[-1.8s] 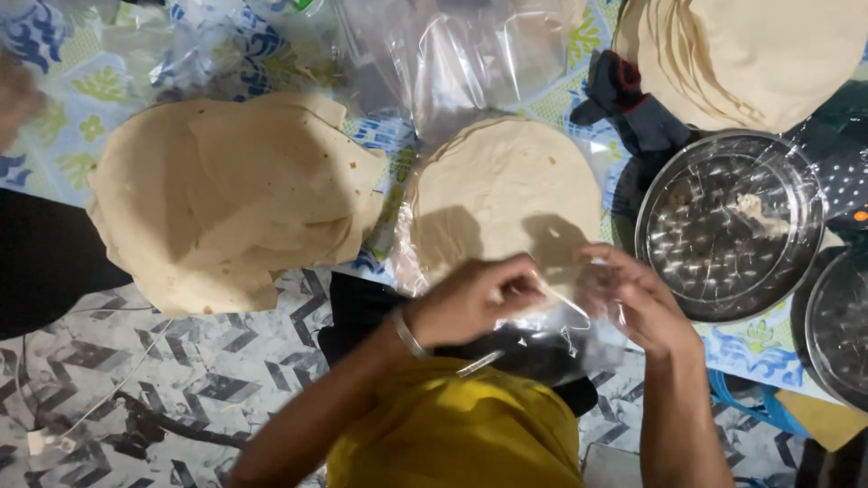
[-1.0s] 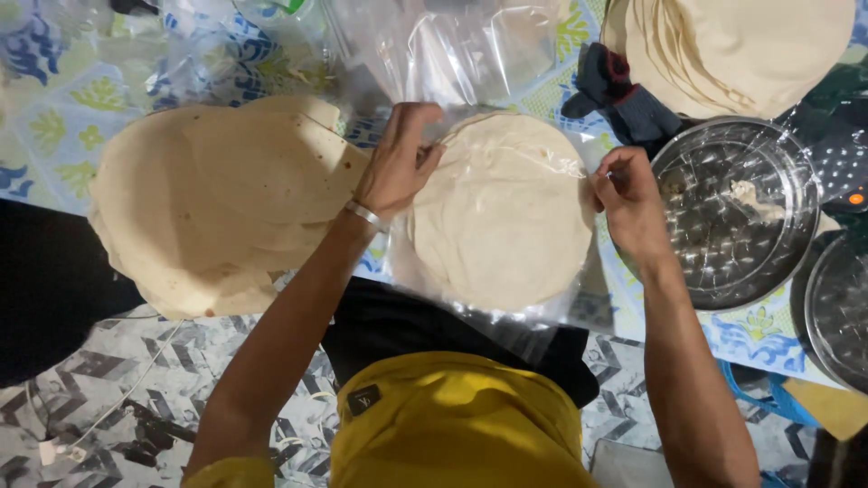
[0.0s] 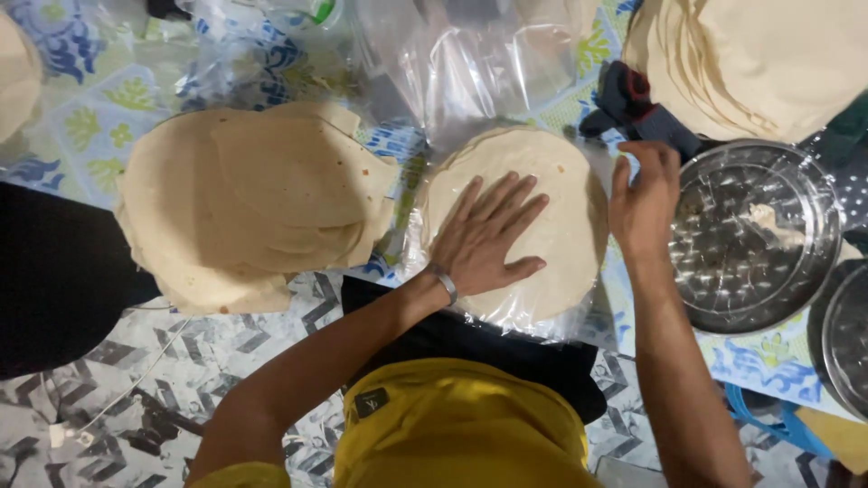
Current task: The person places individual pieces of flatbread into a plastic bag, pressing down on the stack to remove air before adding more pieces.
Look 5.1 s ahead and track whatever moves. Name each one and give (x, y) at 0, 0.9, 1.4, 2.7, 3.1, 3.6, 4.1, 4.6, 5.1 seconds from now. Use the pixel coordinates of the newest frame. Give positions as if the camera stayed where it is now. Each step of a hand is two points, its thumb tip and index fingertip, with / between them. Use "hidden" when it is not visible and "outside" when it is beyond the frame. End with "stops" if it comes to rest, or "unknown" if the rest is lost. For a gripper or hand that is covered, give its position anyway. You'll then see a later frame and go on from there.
round flatbread with brown spots: (292, 169) (268, 197) (88, 78) (99, 273) outside (392, 379) (547, 302) (522, 226) (525, 233)
left hand: (540, 260)/(541, 191) (318, 211)/(318, 179) (107, 11)/(96, 9) outside outside (270, 344)/(297, 325) (470, 213)/(475, 201) (460, 180)/(454, 149) (547, 305)/(550, 227)
right hand: (617, 162)/(616, 149) (611, 239)/(630, 174) (498, 238)/(482, 212) (341, 143)/(342, 128) (232, 273)/(223, 216) (448, 310)/(424, 243) (664, 266)/(643, 267) (612, 200)/(619, 195) (548, 253)/(560, 205)

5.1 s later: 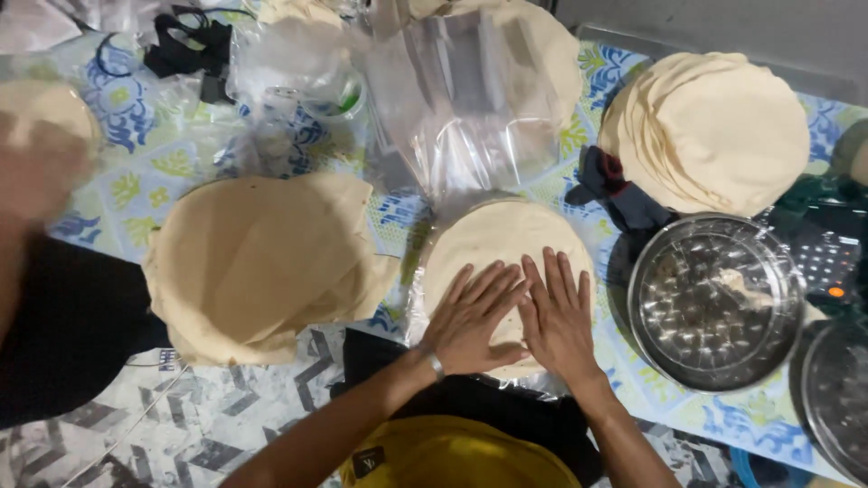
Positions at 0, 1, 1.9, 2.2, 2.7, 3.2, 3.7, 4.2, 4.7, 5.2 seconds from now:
clear plastic sheet: hidden (445, 83) (454, 324) (481, 336) (493, 359) (536, 352) (544, 346) (640, 402) (523, 323) (499, 302)
clear plastic sheet: hidden hidden hidden hidden (752, 282) (753, 283) (796, 270) (678, 476) (613, 360) (590, 349)
left hand: (520, 347)/(519, 276) (372, 34)/(375, 36) (445, 325)/(449, 313) (469, 339)/(469, 322) (401, 304)/(414, 314) (488, 331)/(496, 341) (471, 355)/(484, 358) (567, 404)/(581, 395) (472, 272)/(473, 268) (466, 225)/(462, 195)
right hand: (519, 300)/(527, 258) (632, 341)/(618, 319) (465, 350)/(465, 340) (512, 330)/(508, 335) (793, 349)/(807, 317) (726, 245)/(755, 232) (773, 232)/(785, 193) outside/(629, 395) (594, 296)/(586, 306) (577, 279)/(570, 284)

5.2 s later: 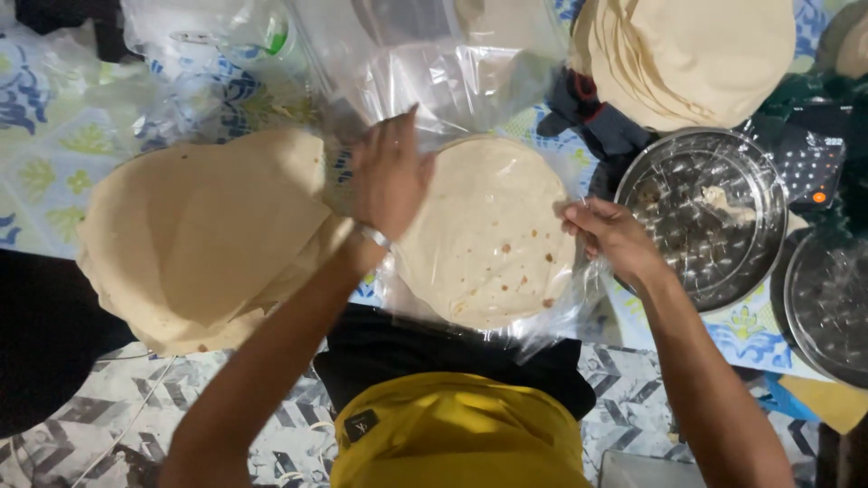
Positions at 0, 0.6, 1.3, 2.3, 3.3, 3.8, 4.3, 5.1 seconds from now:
round flatbread with small speckles: hidden (235, 218) (235, 218) (226, 245) (550, 310) (501, 251) (498, 231) (493, 228)
clear plastic sheet: (488, 251) (486, 246) (442, 248) (442, 248) (442, 248) hidden hidden hidden
clear plastic sheet: (590, 285) (581, 279) (599, 317) (573, 272) (657, 267) (585, 297) (591, 263) (601, 339)
left hand: (446, 169)/(437, 134) (483, 247)/(470, 186) (468, 245)/(453, 183) (237, 243)/(222, 233) (475, 297)/(479, 281) (438, 207)/(427, 195) (432, 188)/(419, 166) (571, 345)/(577, 333)
right hand: (572, 213)/(565, 220) (567, 195)/(567, 214) (498, 319)/(502, 221) (535, 282)/(538, 224) (621, 250)/(602, 254) (549, 245)/(581, 214) (575, 205)/(582, 197) (626, 247)/(622, 226)

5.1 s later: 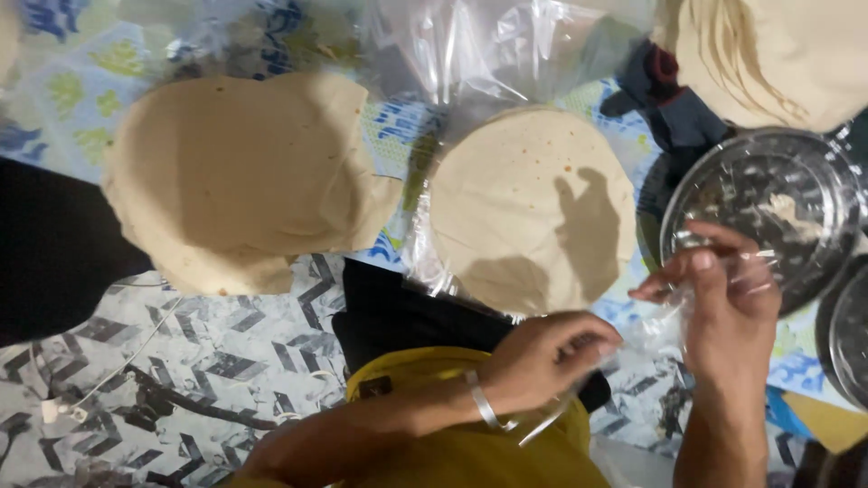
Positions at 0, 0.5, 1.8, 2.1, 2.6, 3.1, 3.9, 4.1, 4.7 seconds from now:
round flatbread with one brown spot: hidden hidden (270, 161) (270, 161) (270, 161) (270, 161) (257, 159) (181, 47) (524, 260)
clear plastic sheet: (637, 346) (553, 272) (527, 230) (532, 226) (509, 222) (509, 222) (509, 222) (509, 222) hidden
left hand: (605, 348)/(611, 335) (465, 226)/(513, 211) (471, 141)/(454, 90) (488, 154)/(446, 88) (514, 227)/(510, 154) (335, 221)/(314, 170) (188, 91)/(197, 92) (34, 2)/(56, 25) (457, 274)/(454, 229)
right hand: (688, 255)/(685, 230) (647, 240)/(641, 244) (634, 165)/(635, 172) (642, 160)/(649, 167) (532, 223)/(556, 165) (603, 218)/(635, 155) (380, 195)/(367, 160) (301, 199)/(289, 167) (554, 233)/(563, 225)

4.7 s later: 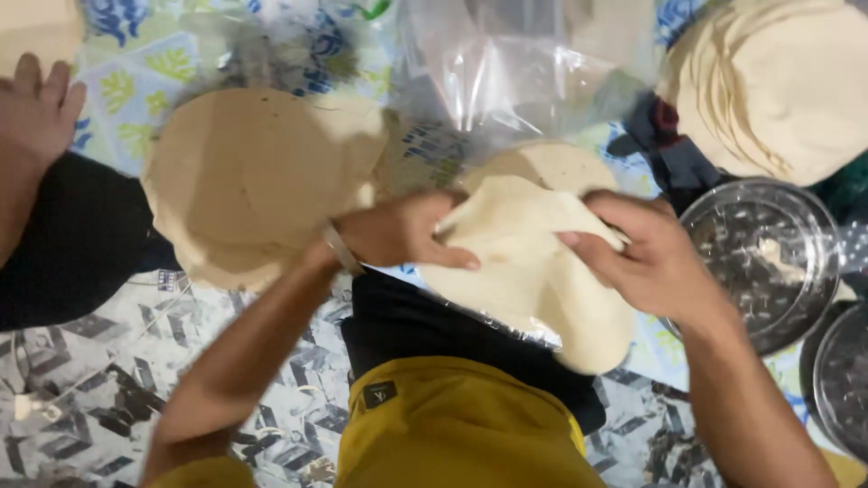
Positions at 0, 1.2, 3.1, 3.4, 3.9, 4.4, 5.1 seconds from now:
round flatbread with one brown spot: (536, 264) (540, 244) (547, 234) stops
clear plastic sheet: hidden hidden (546, 270) (544, 293) (461, 236) (616, 350) (544, 342)
left hand: (474, 271)/(473, 233) (495, 232)/(492, 189) (513, 307)/(505, 278) (467, 280)/(483, 276) (366, 210)/(372, 194) (623, 319)/(601, 310) (499, 291)/(503, 302)
right hand: (564, 242)/(572, 237) (604, 247)/(614, 221) (604, 267)/(594, 268) unknown

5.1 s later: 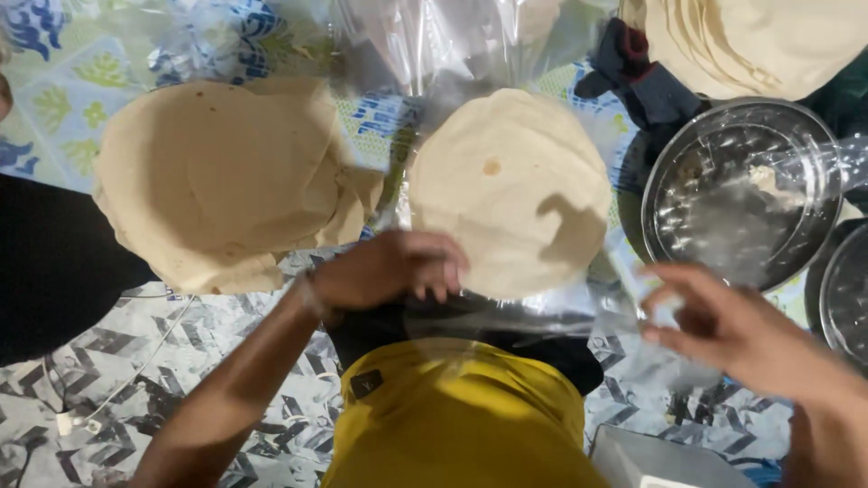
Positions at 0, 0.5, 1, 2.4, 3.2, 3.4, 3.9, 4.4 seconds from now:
pale round flatbread: (237, 165) (237, 165) (237, 165) (237, 165) (237, 165) (237, 165) (232, 169) (495, 189)
clear plastic sheet: (515, 312) (512, 222) (514, 215) (444, 218) stops
clear plastic sheet: (719, 244) (753, 199) (732, 203) (736, 216) (686, 184) (684, 194) (673, 217) (700, 196)
left hand: (450, 269)/(459, 279) (454, 140)/(447, 104) (514, 248)/(521, 185) (484, 307)/(516, 235) (245, 163)/(185, 153) (222, 153)/(197, 156) (230, 136)/(221, 138) (522, 274)/(549, 252)
right hand: (654, 346)/(634, 281) (628, 183)/(623, 185) (621, 175)/(610, 182) (571, 294)/(596, 208) (674, 228)/(677, 181) (660, 236)/(661, 186) (649, 255)/(643, 205) (556, 271)/(582, 235)

